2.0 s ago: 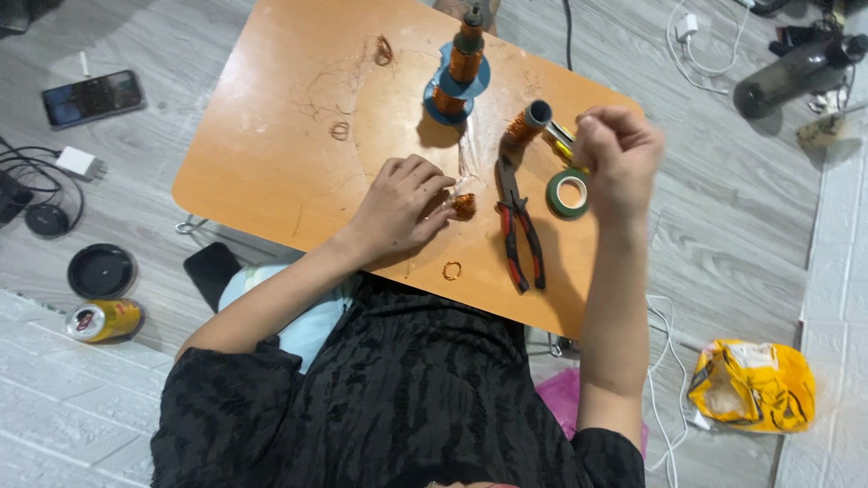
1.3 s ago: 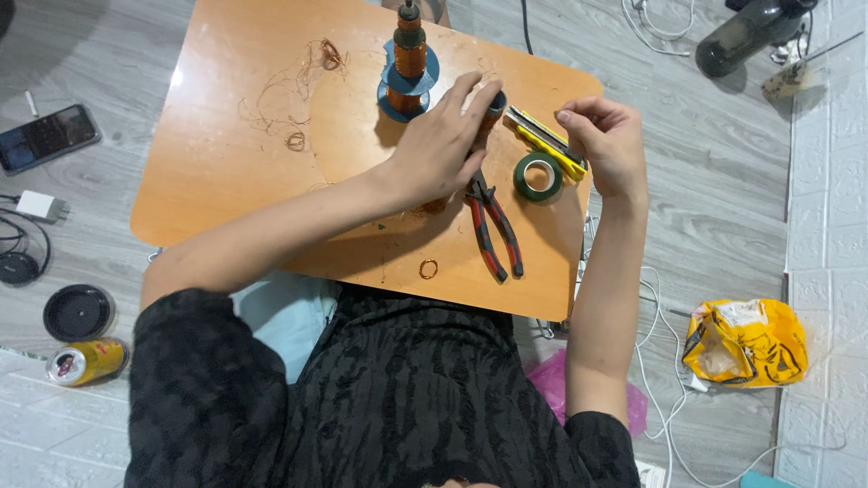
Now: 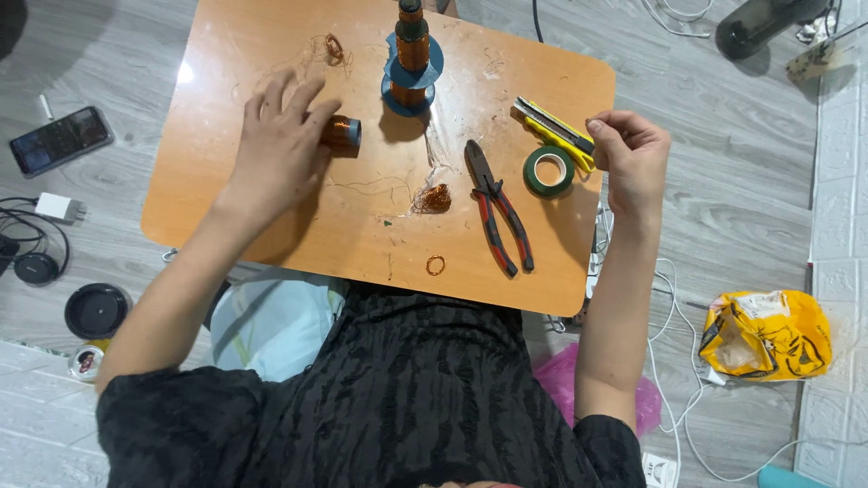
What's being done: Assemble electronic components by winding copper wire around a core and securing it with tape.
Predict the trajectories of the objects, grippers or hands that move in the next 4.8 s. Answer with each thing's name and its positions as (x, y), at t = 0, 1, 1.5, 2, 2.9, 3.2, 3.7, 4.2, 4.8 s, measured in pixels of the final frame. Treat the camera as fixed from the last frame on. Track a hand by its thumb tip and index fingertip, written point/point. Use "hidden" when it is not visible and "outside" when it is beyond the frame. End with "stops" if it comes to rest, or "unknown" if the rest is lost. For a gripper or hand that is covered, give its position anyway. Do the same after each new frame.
small gray tube wound with copper wire: (335, 131) (273, 136) stops
red and black pliers: (492, 201) (349, 152) (338, 148) stops
green tape roll: (548, 171) (548, 171) (548, 171) (541, 175) (525, 186) (529, 184) (557, 152) (557, 144) (557, 144)
yellow utility knife: (556, 131) (556, 131) (556, 131) (556, 131) (557, 154) (587, 167) (682, 195) (622, 209) (528, 193)
left hand: (332, 151)/(343, 113) (364, 201)/(374, 192) (436, 179)/(440, 169) (445, 164)/(447, 159) (529, 218)/(527, 168) (536, 233)/(564, 202) (534, 177)/(545, 168) (433, 175)/(432, 169) (461, 179)/(460, 174)
right hand: (590, 125)/(592, 121) (495, 166)/(494, 160) (480, 167)/(482, 168) (505, 163)/(510, 161) (564, 182)/(552, 182) (595, 195)/(578, 208) (657, 232)/(666, 202) (617, 233)/(604, 220) (533, 218)/(537, 214)

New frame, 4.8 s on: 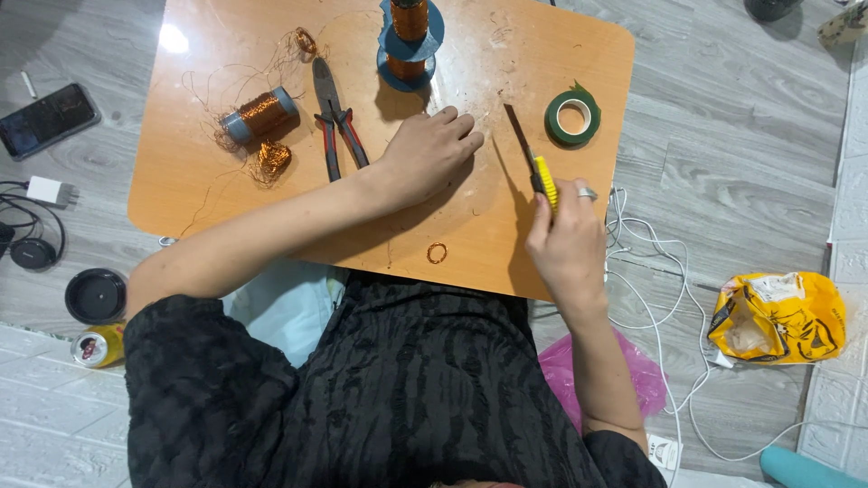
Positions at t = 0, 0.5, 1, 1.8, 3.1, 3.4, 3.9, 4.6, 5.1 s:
yellow utility knife: (540, 174) (505, 194) (500, 200) (493, 196) (494, 195) (493, 194) (491, 191) (488, 174) (491, 185)
right hand: (544, 196)/(548, 192) (507, 218)/(520, 204) (501, 224)/(514, 196) (494, 227)/(507, 197) (503, 223)/(500, 182) (501, 222)/(498, 183) (502, 225)/(496, 182) (493, 210)/(489, 169) (499, 218)/(492, 177)

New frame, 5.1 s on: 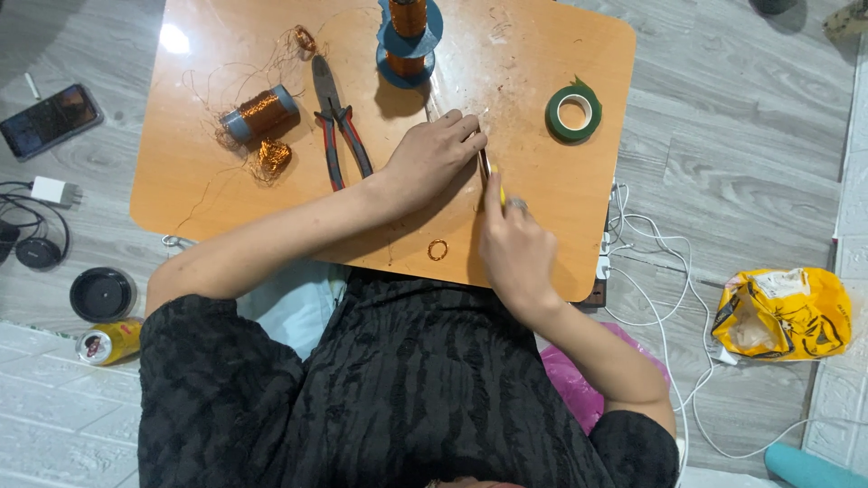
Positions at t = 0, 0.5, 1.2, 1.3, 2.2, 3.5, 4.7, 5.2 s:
yellow utility knife: (494, 183) (494, 191) (560, 191) (561, 193) (521, 187) stops
left hand: (471, 152)/(470, 148) (471, 150)/(469, 148) (472, 146)/(467, 140) (473, 143)/(469, 138) (444, 149)/(437, 139) stops
right hand: (502, 216)/(495, 175) (503, 222)/(497, 180) (558, 211)/(568, 181) (558, 211)/(569, 183) (545, 218)/(527, 187) (539, 220)/(528, 192) stops

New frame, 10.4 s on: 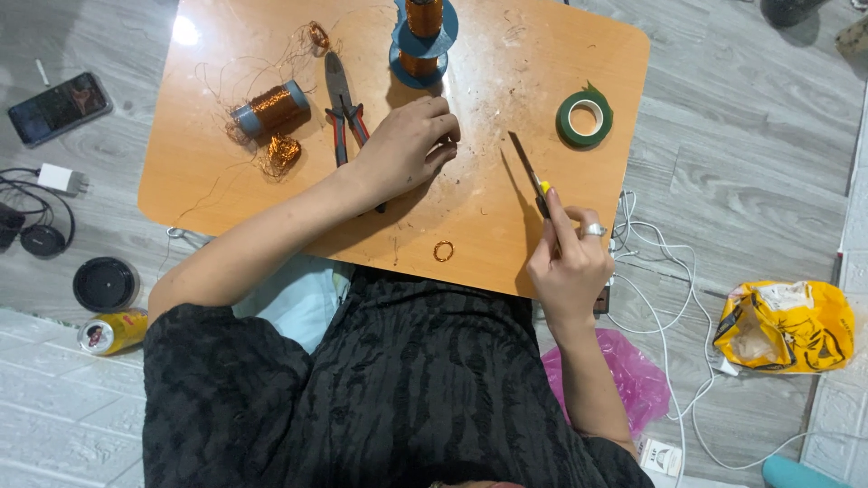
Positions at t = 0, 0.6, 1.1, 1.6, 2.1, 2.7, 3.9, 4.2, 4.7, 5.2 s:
yellow utility knife: (542, 191) (551, 192) (593, 201) (592, 202) (595, 204) (600, 203) (599, 194) (690, 133) (652, 95) (553, 98)
left hand: (457, 153)/(448, 148) (457, 154)/(446, 149) (493, 136)/(484, 143) (507, 129)/(497, 144) (498, 134)/(504, 136) (502, 131)/(490, 138) (521, 122)/(521, 127) (581, 53)/(578, 64) outside/(574, 11) (454, 55)/(454, 65)
right hand: (552, 224)/(547, 193) (561, 225)/(562, 194) (581, 221)/(602, 197) (585, 222)/(606, 198) (591, 226)/(607, 199) (608, 229)/(611, 204) (611, 221)/(614, 197) (672, 171)/(706, 129) (634, 109)/(678, 73) (546, 112)/(564, 70)

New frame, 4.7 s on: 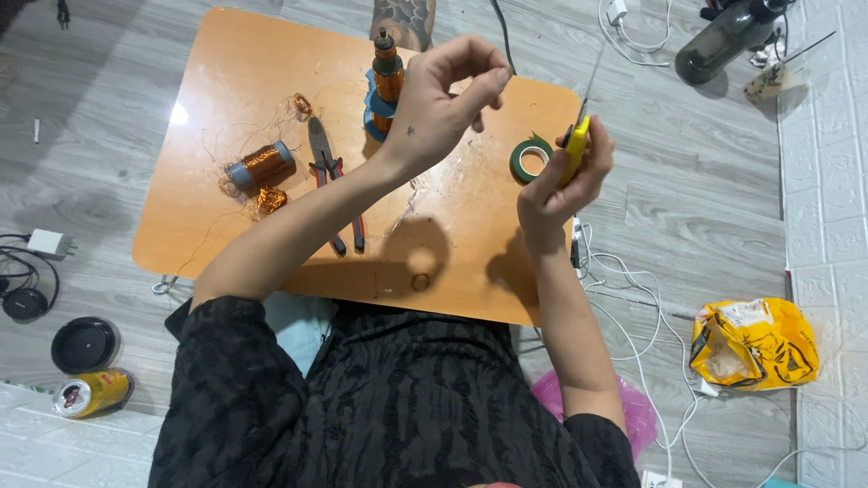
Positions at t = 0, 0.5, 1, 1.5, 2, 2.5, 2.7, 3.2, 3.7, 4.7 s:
yellow utility knife: (576, 138) (503, 146) (489, 148) (485, 155) (465, 171) (458, 170) stops
left hand: (505, 72)/(503, 81) (420, 118)/(421, 125) (422, 131)/(425, 133) (417, 124)/(420, 126) (411, 117)/(410, 128) (414, 122)/(412, 131) (412, 120)/(412, 129) (414, 123)/(413, 131) stops
right hand: (565, 150)/(592, 121) (499, 157)/(508, 124) (488, 158)/(484, 120) (481, 158)/(478, 125) (470, 178)/(457, 155) (462, 184)/(447, 156) stops

